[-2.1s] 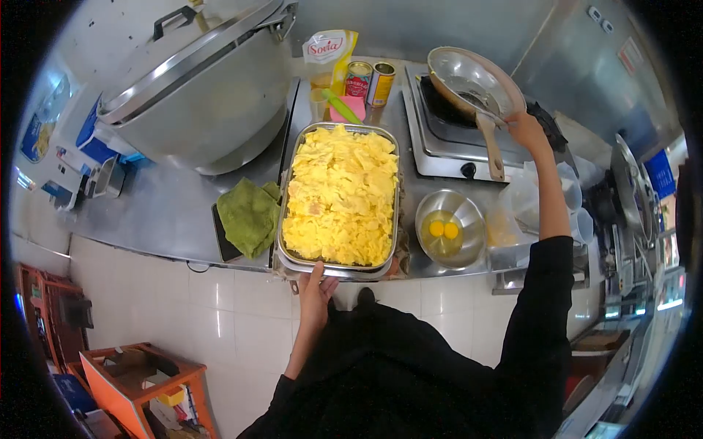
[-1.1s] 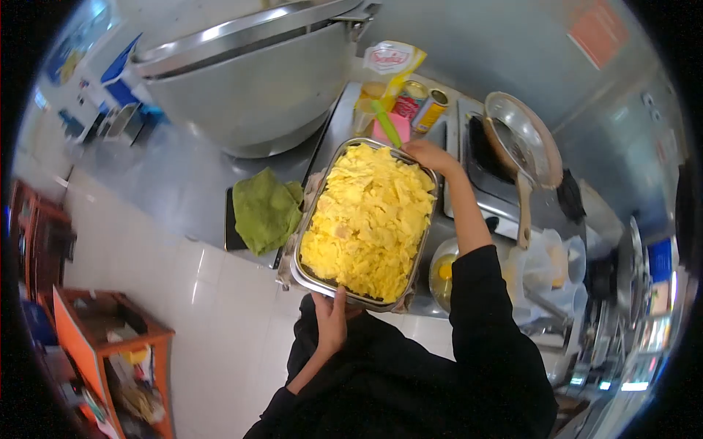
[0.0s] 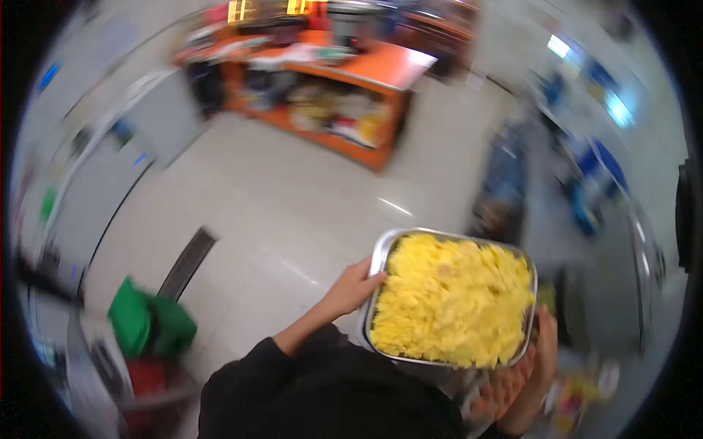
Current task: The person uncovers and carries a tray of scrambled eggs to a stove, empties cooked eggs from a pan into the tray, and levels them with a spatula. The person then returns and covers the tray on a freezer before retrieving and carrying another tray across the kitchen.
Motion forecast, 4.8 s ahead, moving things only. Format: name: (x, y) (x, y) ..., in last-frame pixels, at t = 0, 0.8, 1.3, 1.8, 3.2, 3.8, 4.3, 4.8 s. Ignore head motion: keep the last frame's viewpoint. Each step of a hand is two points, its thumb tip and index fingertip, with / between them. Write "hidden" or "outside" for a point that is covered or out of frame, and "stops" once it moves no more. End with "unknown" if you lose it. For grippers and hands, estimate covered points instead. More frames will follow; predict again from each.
steel tray heaped with scrambled eggs: (451, 300) (400, 267) (391, 269) (394, 266) (374, 227) (361, 188) stops
black mesh food cover: hidden (187, 93) (187, 93) (187, 93) (187, 93) (221, 231) (221, 241) (348, 210)
left hand: (383, 274)/(383, 261) (364, 317)/(361, 315) (379, 329)/(370, 322) (367, 319)/(360, 311) (398, 294)/(391, 296) (226, 362)/(221, 350) (178, 341)/(178, 316) (272, 318)/(266, 284)
right hand: (544, 306)/(526, 315) (450, 205)/(446, 214) (420, 199)/(421, 211) (442, 203)/(440, 215) (355, 142)/(364, 153) (329, 240)/(317, 217) (295, 245)/(295, 219) (467, 222)/(456, 198)

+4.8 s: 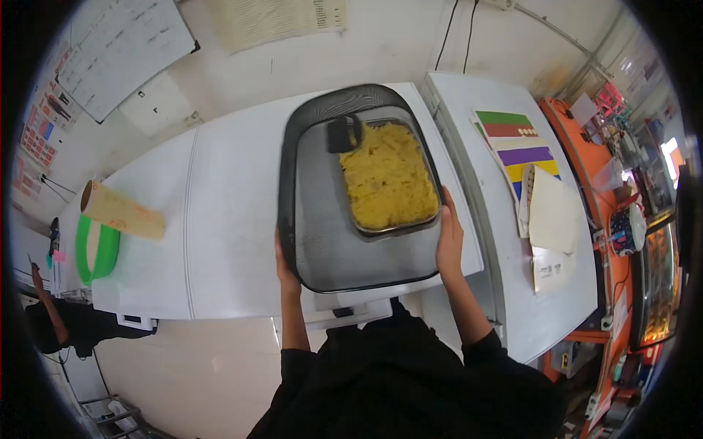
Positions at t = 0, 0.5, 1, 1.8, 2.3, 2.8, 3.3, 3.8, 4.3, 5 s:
black mesh food cover: (361, 189) (386, 186) (381, 196) stops
left hand: (275, 247)/(281, 225) (358, 252)/(330, 236) (473, 361)/(471, 331) unknown
right hand: (442, 208)/(442, 190) (474, 214)/(470, 203) outside/(454, 435) outside outside unknown

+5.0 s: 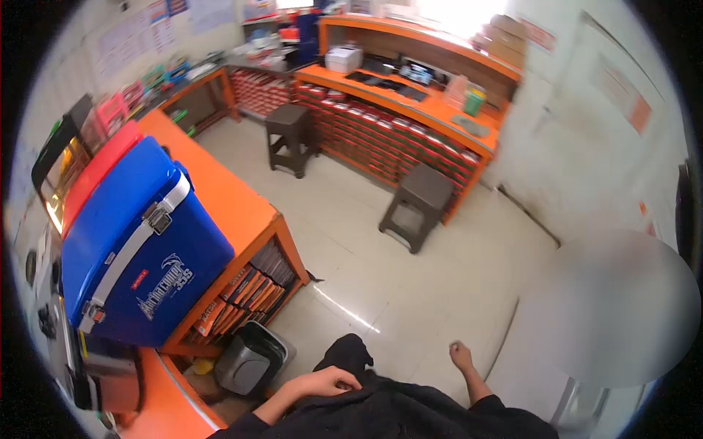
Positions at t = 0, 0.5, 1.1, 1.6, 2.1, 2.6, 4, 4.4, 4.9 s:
plastic-wrapped steel tray with egg scraps: hidden hidden (116, 142) (116, 142) (116, 142) (116, 142) (144, 117) stops
plastic-wrapped steel tray of scrambled eggs: hidden hidden (135, 110) (135, 110) (135, 110) (135, 110) (136, 107) (142, 105) (123, 130)
left hand: (351, 391)/(359, 388) (335, 183)/(341, 185) (291, 105)/(293, 110) (234, 89)/(236, 89) (187, 91)/(186, 93) (133, 132)/(134, 135) (154, 110)/(153, 113) stops
right hand: (451, 351)/(451, 349) (371, 175)/(368, 179) (301, 104)/(299, 110) (244, 76)/(242, 88) (202, 78)/(200, 83) (174, 87)/(172, 89) (143, 98)/(145, 100) (149, 95)/(150, 96) (131, 119)/(132, 121)

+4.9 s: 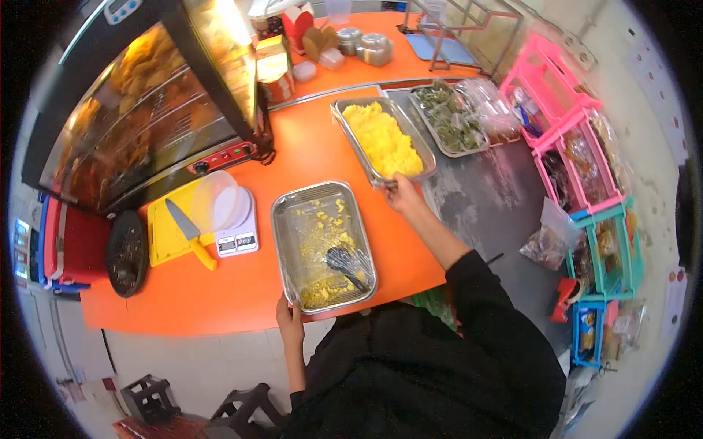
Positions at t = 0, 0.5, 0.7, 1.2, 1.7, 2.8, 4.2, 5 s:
plastic-wrapped steel tray with egg scraps: (323, 247) (321, 247) (325, 244) (326, 249) (327, 249) (334, 230) stops
plastic-wrapped steel tray of scrambled eggs: (382, 139) (361, 130) stops
black plastic scoop: (346, 266) (346, 266) (346, 266) (347, 260) (342, 255) (412, 207) (371, 182) (357, 163)
left hand: (295, 304)/(287, 290) (293, 298)/(284, 289) (298, 297)/(290, 289) (307, 305)/(298, 297) (327, 298)/(307, 282) (357, 175)/(349, 174) (375, 153)/(373, 160) (358, 171)/(353, 176)
right hand: (392, 176)/(386, 179) (372, 202)/(371, 196) (360, 283)/(358, 272) (367, 280)/(367, 276) (364, 279)/(364, 274) (439, 204)/(445, 216) (380, 182)/(374, 192) (358, 178)/(357, 183)

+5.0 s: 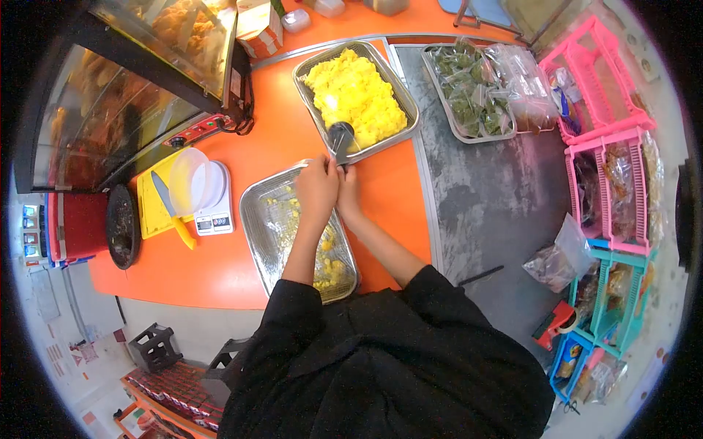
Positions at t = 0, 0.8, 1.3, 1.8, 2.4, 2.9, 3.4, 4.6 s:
plastic-wrapped steel tray with egg scraps: (297, 233) (292, 251) (248, 319) (190, 407) (149, 396) (118, 381) (89, 347) (53, 246)
left hand: (331, 162)/(327, 167) (262, 287)/(263, 280) (247, 353)/(251, 349) (208, 422)/(211, 418) (166, 406)/(170, 408) (129, 384)/(133, 390) (97, 352)/(99, 356) (62, 258)/(62, 256)
right hand: (337, 166)/(337, 168) (332, 233)/(339, 237) (280, 322)/(280, 290) (210, 392)/(188, 384) (147, 375)/(143, 374) (119, 362)/(115, 358) (93, 331)/(91, 328) (59, 248)/(59, 247)

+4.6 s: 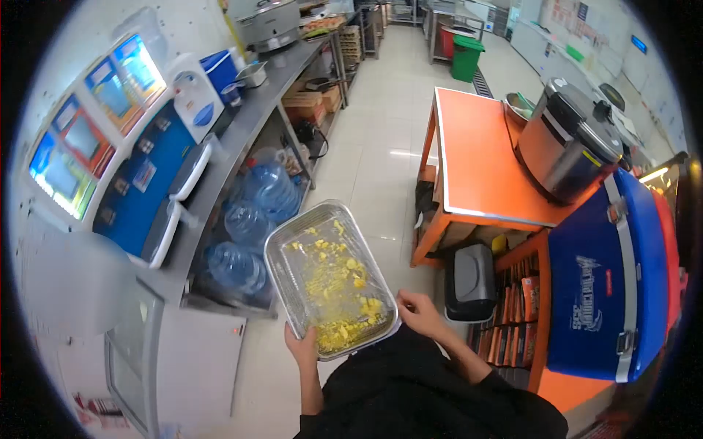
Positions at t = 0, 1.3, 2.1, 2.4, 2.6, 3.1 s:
plastic-wrapped steel tray with egg scraps: (331, 279) (447, 82) (470, 150) (499, 190) hidden hidden
left hand: (314, 338)/(302, 326) (430, 100)/(431, 101) (441, 177)/(447, 169) (477, 325)/(481, 326) (498, 414)/(494, 410) outside
right hand: (401, 313)/(402, 313) (438, 117)/(440, 119) (364, 304)/(374, 308) (404, 417)/(411, 415) (354, 422)/(353, 425) outside

